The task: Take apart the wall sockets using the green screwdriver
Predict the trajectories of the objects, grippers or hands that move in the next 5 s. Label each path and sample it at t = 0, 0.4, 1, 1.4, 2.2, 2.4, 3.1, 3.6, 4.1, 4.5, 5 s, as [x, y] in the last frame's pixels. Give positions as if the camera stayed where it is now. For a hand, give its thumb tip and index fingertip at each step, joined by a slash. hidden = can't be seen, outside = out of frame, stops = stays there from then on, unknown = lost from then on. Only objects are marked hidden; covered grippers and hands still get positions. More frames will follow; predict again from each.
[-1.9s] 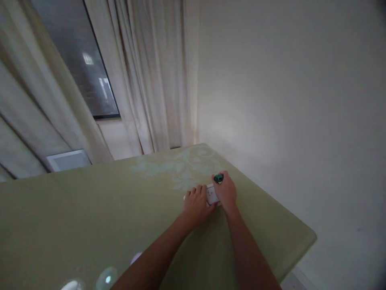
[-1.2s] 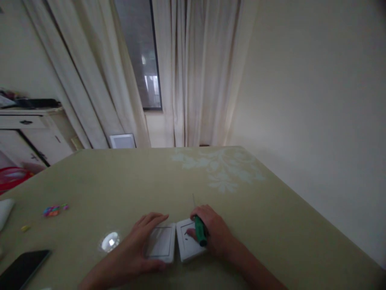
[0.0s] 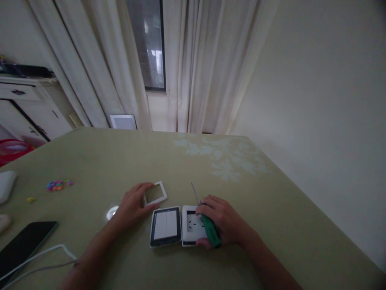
green screwdriver: [206, 221] [215, 195] [214, 187] [187, 191] [192, 201] [198, 212] [210, 216] [207, 210] [210, 221] [202, 204] [208, 221]
white square cover frame: [154, 194] [158, 188] stops
white square cover frame: [196, 226] [206, 191] [193, 186] stops
dark switch mechanism plate: [166, 226] [166, 226] [169, 225] [165, 222] [169, 222] [170, 221] stops
left hand: [155, 200]/[152, 184] [154, 194]/[155, 185] [174, 244]/[178, 205] [168, 231]/[175, 204] [176, 227]/[182, 205] [175, 226]/[181, 206] [175, 223]/[179, 207] stops
right hand: [196, 248]/[196, 218] [205, 202]/[207, 190] [208, 184]/[208, 178] [181, 176]/[186, 179] [185, 188]/[198, 199] [197, 206]/[200, 213] [222, 201]/[216, 213] [205, 216]/[208, 214] [213, 216]/[213, 222] [204, 212]/[204, 205] [210, 219]/[211, 220]

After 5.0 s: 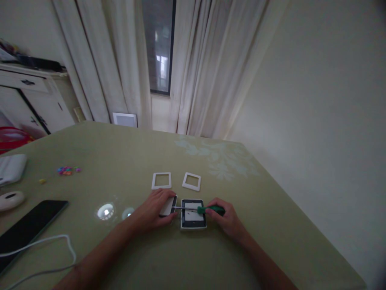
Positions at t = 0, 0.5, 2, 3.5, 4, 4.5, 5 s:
green screwdriver: [204, 210] [200, 201] [223, 193] [193, 197] [196, 187] [207, 196] [211, 191]
white rocker key: [168, 206] [169, 205] hidden [138, 185] stops
right hand: [205, 208]/[206, 210] [202, 207]/[203, 200] [226, 191]/[224, 197] [190, 201]/[194, 199] [192, 188]/[197, 193] [209, 190]/[210, 199] [214, 186]/[212, 195]

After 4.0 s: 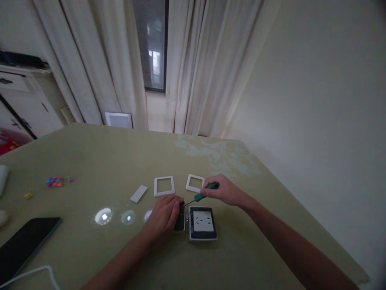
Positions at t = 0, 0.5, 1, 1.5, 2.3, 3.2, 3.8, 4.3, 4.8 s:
green screwdriver: [202, 194] [213, 202] [217, 196] [218, 189] [186, 177] [186, 180] [189, 179] [186, 182] [186, 182]
left hand: [179, 203]/[186, 204] [170, 199]/[173, 200] [150, 196]/[149, 184] [150, 199]/[150, 190] [179, 227]/[180, 198] [181, 228]/[182, 197] stops
right hand: [199, 196]/[203, 199] [215, 196]/[216, 204] [220, 191]/[217, 199] [220, 181]/[220, 185] [176, 174]/[179, 176] [178, 178]/[180, 180] [181, 176]/[182, 177] [180, 181]/[179, 182] [180, 180]/[181, 182]

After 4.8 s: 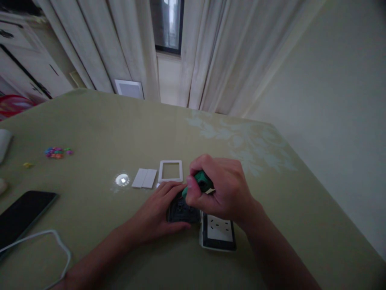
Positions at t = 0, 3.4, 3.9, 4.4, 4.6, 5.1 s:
green screwdriver: [200, 181] [190, 186] [183, 190] [183, 190] [185, 187] [181, 189]
dark switch mechanism plate: [183, 209] [183, 212] [185, 218] stops
left hand: [188, 225]/[191, 188] [188, 223]/[189, 197] [178, 197]/[174, 205] [180, 196]/[171, 206] [179, 195]/[169, 205] [180, 196]/[171, 202]
right hand: [191, 179]/[191, 179] [182, 190]/[178, 184] [161, 197]/[160, 175] [163, 199]/[162, 173] stops

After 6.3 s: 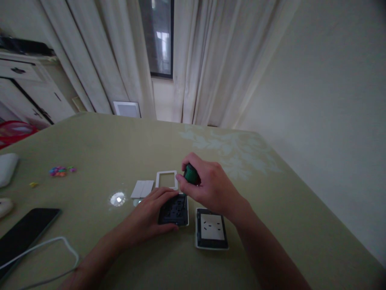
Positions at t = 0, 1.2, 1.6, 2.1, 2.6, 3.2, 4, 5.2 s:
green screwdriver: [190, 175] [191, 175] [190, 177] [200, 164] [197, 168] [178, 181] hidden hidden
dark switch mechanism plate: [174, 210] [174, 210] [173, 215] [159, 190] [141, 183] [145, 185] [153, 192] [152, 191]
white plastic back box: [186, 216] [187, 216] [172, 215] stops
left hand: [174, 225]/[180, 195] [176, 226]/[181, 199] [172, 228]/[180, 199] [157, 188]/[165, 174] [131, 178]/[145, 168] [135, 179]/[149, 167] [148, 181]/[159, 177] [146, 181]/[159, 174]
right hand: [178, 178]/[184, 174] [178, 178]/[184, 175] [178, 180]/[183, 176] [197, 155]/[207, 154] [193, 158]/[204, 153] [165, 187]/[160, 178] [160, 192]/[155, 178] [155, 195]/[155, 176]

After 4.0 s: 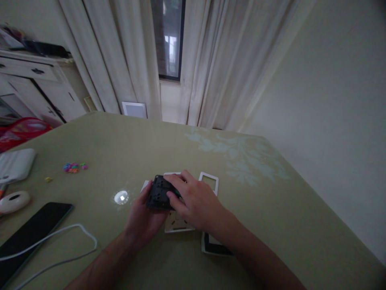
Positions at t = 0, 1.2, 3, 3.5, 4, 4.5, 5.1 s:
green screwdriver: hidden hidden [179, 186] [202, 172] [229, 172] [234, 169] [358, 273]
dark switch mechanism plate: [162, 193] [161, 192] [159, 188] [178, 167] [200, 163] [207, 161] [124, 188]
left hand: [157, 182]/[167, 178] [154, 181]/[167, 175] [161, 190]/[162, 185] [164, 181]/[156, 197] unknown
right hand: [169, 194]/[164, 179] [164, 196]/[164, 177] [154, 210]/[168, 175] [173, 188]/[188, 157] [196, 185]/[213, 151] [200, 186]/[219, 149] [329, 205]/[312, 176]

